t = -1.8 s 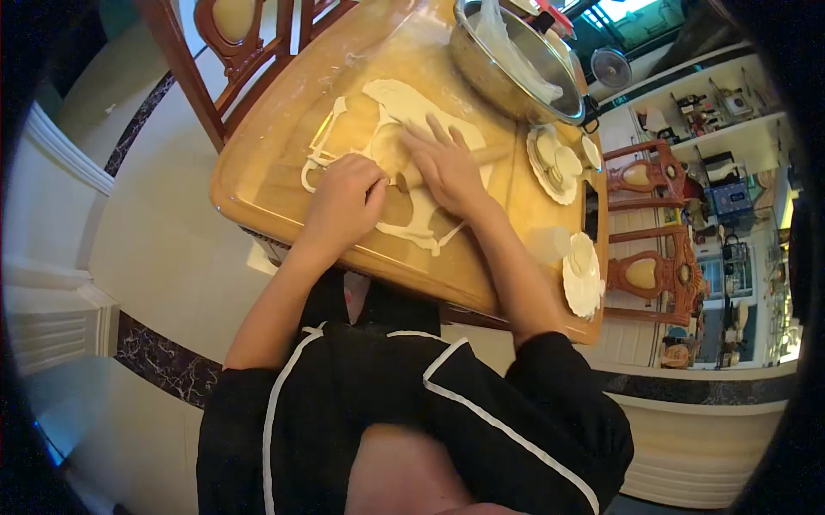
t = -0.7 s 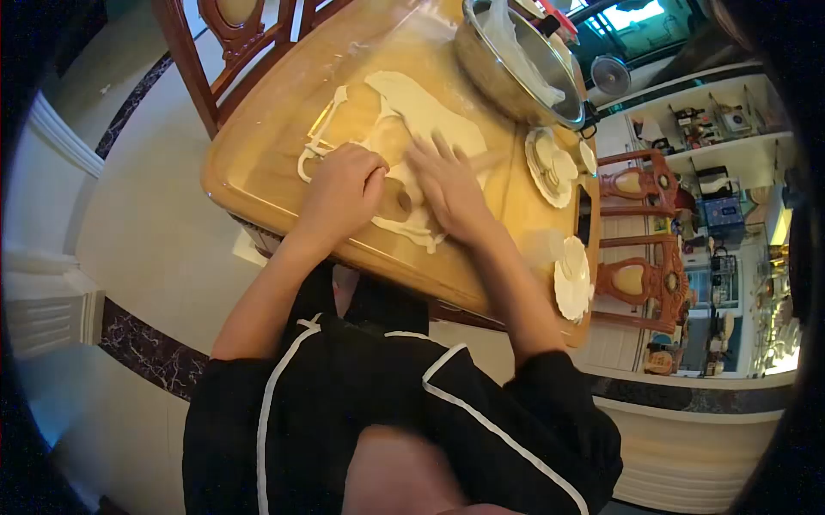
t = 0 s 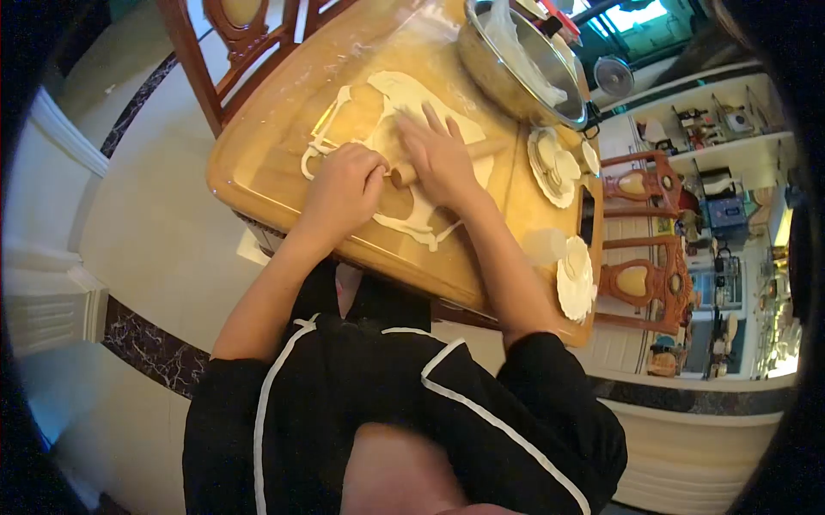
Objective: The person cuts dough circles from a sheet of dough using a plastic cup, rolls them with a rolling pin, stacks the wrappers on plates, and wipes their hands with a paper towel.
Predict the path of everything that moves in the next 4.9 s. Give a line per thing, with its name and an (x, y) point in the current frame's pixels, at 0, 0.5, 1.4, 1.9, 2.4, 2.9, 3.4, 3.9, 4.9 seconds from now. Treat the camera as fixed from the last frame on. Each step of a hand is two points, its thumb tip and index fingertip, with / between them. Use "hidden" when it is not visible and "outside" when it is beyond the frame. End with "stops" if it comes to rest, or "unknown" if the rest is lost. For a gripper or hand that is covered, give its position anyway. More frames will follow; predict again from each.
wooden rolling pin: (450, 160) (461, 189) (442, 139) (452, 178) (462, 178) (493, 122) (494, 129) stops
translucent plastic cup: (544, 246) (544, 246) (544, 246) (544, 246) (544, 246) (544, 246) (531, 257) (435, 157) (422, 159)
left hand: (380, 169)/(379, 167) (382, 172)/(379, 170) (374, 169)/(373, 167) (381, 171)/(380, 168) (384, 170)/(381, 171) (382, 176)/(383, 170) (408, 205)/(412, 185) (386, 181)/(384, 176) (378, 186)/(389, 172)
right hand: (411, 144)/(402, 118) (446, 204)/(436, 173) (392, 103)/(392, 76) (430, 177)/(426, 141) (443, 190)/(440, 162) (495, 126)/(497, 120) (529, 236)/(549, 223) (417, 160)/(427, 135) (413, 154)/(437, 134)

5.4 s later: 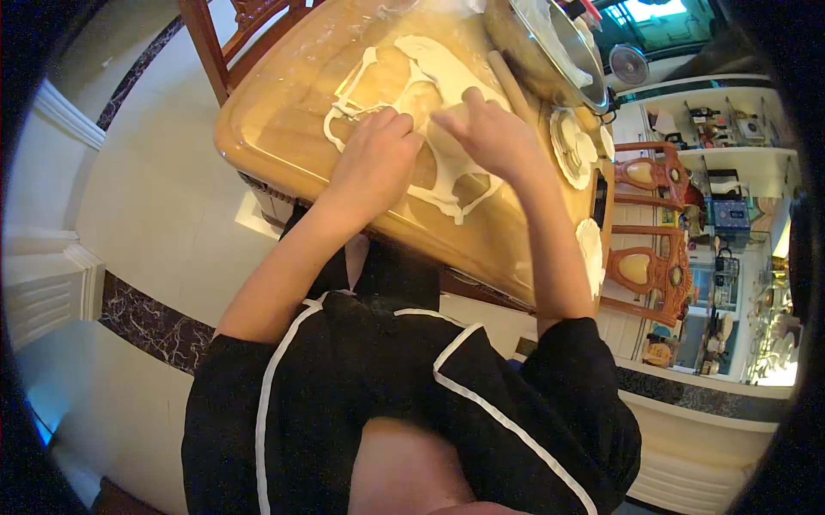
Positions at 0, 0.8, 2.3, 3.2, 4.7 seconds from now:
translucent plastic cup: (451, 124) (458, 126) (541, 157) (537, 159) (523, 110)
round dough wrapper: hidden (438, 138) (448, 138) (445, 136) (538, 163)
left hand: (410, 150)/(416, 141) (419, 148)/(405, 150) (446, 123)/(444, 107) (461, 126)/(456, 106) (527, 154)/(537, 136)
right hand: (444, 119)/(463, 112) (451, 106)/(468, 109) (546, 148)/(550, 145) (528, 163)/(546, 148) (560, 187)/(538, 178)

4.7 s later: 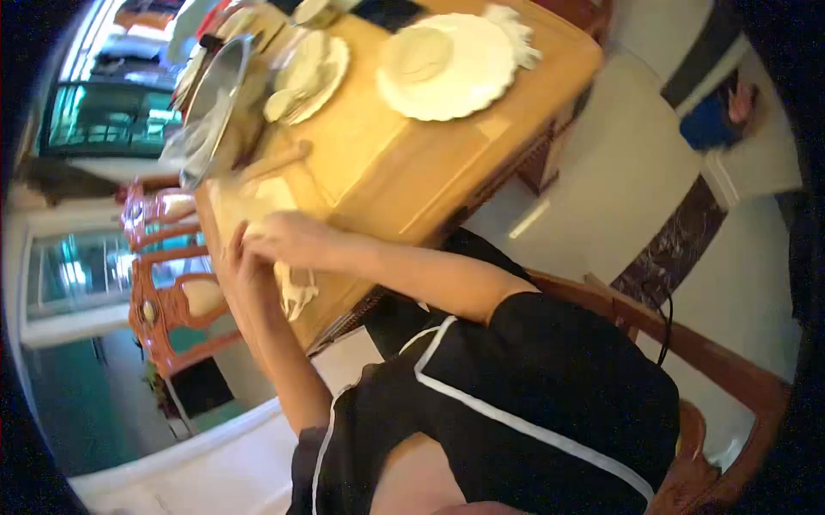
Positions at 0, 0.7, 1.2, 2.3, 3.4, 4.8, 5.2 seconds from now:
wooden rolling pin: (267, 165) (267, 165) (271, 162) (362, 200) (370, 144) (355, 158) (372, 137)
round dough wrapper: (258, 236) (315, 193) (341, 190) (341, 190) (325, 175) (329, 196) (342, 192)
left hand: (257, 241)/(246, 222) (288, 207)/(292, 198) (277, 218)/(275, 208) (310, 202)/(296, 180) (306, 168)/(310, 166) (305, 214)/(304, 205) (332, 186)/(326, 180)
right hand: (252, 247)/(266, 242) (297, 181)/(308, 185) (293, 165)/(293, 151) (363, 237)/(338, 195) (374, 163)/(386, 145) (351, 177)/(363, 156) (362, 154)/(376, 140)

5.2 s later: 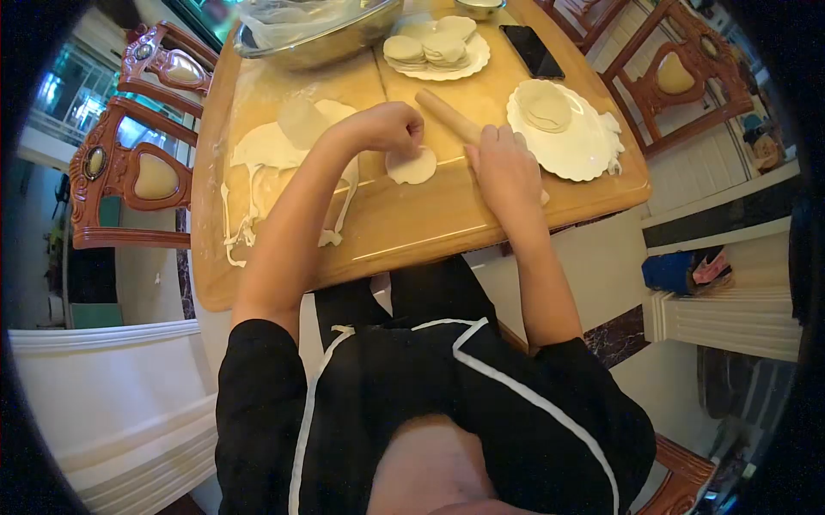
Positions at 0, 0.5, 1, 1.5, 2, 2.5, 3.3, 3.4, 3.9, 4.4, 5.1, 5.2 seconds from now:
wooden rolling pin: (477, 139) (473, 139) (431, 135) (447, 113) (453, 123) (453, 123) (453, 123) (453, 123) (453, 123) hidden hidden hidden
translucent plastic cup: (303, 122) (303, 122) (303, 122) (303, 122) (303, 122) (303, 122) (303, 122) (303, 122) (303, 122) (391, 128) (342, 76) (342, 72)
round dough wrapper: (411, 164) (415, 146) (415, 146) (416, 145) (418, 143) (409, 137) (451, 40) (450, 41) (441, 38) stops
left hand: (415, 153)/(410, 143) (385, 191)/(382, 171) (401, 191)/(403, 164) (386, 154)/(389, 145) (405, 143)/(400, 132) (386, 121)/(381, 103) (378, 124)/(379, 118) (379, 125)/(380, 119) (249, 157)/(252, 144) (312, 225)/(300, 200) (328, 202)/(325, 186) (299, 188)/(295, 169)
right hand: (468, 148)/(489, 146) (467, 149)/(485, 146) (418, 135)/(422, 117) (436, 122)/(431, 96) (431, 120)/(425, 105) (404, 109)/(405, 103) (455, 31)/(458, 26) (459, 33)/(461, 28) (300, 103)/(299, 83) (370, 140)/(372, 98) (335, 87)/(324, 55) (348, 86)/(341, 53)

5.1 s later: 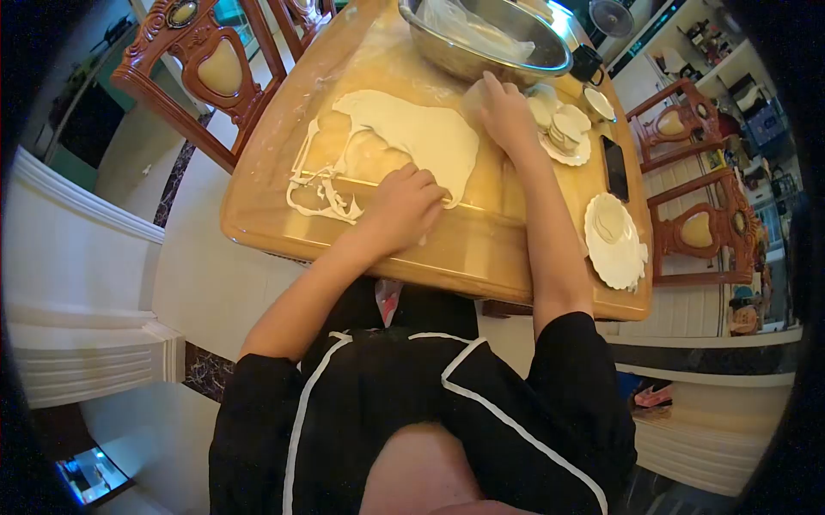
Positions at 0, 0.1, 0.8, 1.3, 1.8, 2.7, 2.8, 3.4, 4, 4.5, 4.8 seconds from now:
wooden rolling pin: hidden hidden (495, 182) (486, 177) (482, 169) (479, 162) (479, 164) (550, 189) stops
translucent plastic cup: (481, 102) (482, 99) (482, 99) (482, 99) (482, 99) (482, 99) (482, 99) (482, 99) (459, 138) (445, 159) (440, 163)
left hand: (434, 204)/(439, 189) (415, 176)/(418, 156) (381, 132)/(381, 122) (380, 140)/(386, 126) (378, 141)/(384, 125) (376, 141)/(383, 126) (375, 141)/(383, 126) (376, 138)/(385, 123) (381, 142)/(389, 127) stops
right hand: (480, 109)/(488, 78) (498, 120)/(509, 90) (459, 164)/(458, 141) (452, 158)/(453, 144) (454, 146)/(446, 125) (434, 143)/(438, 117) (434, 149)/(439, 122) (511, 133)/(524, 120) (465, 142)/(487, 118) (460, 165)/(455, 129) (449, 173)/(439, 139)

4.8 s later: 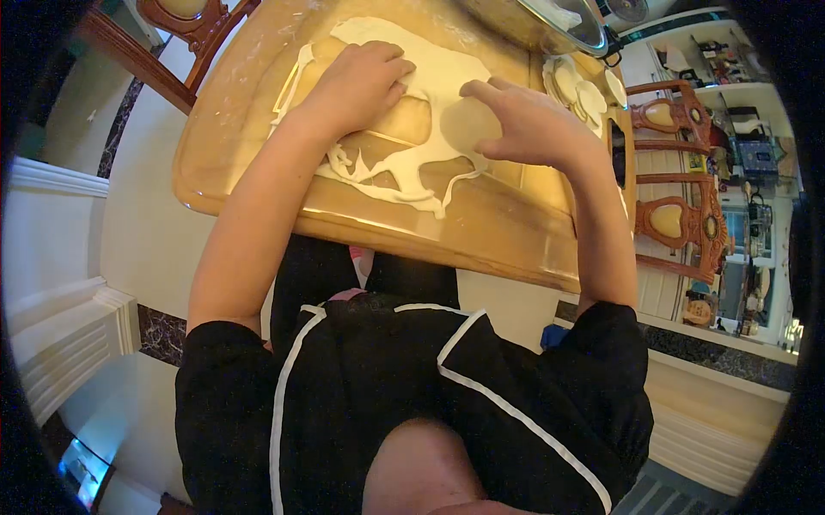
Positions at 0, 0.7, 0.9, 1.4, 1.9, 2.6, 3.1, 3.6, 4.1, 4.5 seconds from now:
translucent plastic cup: (472, 124) (472, 127) (460, 129) (454, 131) (446, 132) (454, 145) (530, 139) (542, 132) stops
round dough wrapper: hidden hidden hidden hidden hidden hidden (455, 153) (447, 150) (499, 141) (532, 189)
left hand: (396, 85)/(408, 67) (396, 86)/(407, 68) (396, 87)/(407, 69) (408, 91)/(425, 69) (413, 105)/(433, 90) (416, 103)/(426, 94) (412, 95)/(414, 91) (410, 99)/(416, 89) (473, 122)/(476, 117) (531, 184)/(529, 169)
right hand: (485, 140)/(478, 97) (473, 151)/(470, 109) (441, 131)/(464, 103) (437, 134)/(442, 103) (432, 147)/(433, 104) (444, 124)/(480, 120) (521, 136)/(553, 117) (457, 148)/(474, 141) (514, 152)/(522, 128) (545, 201)/(554, 179)

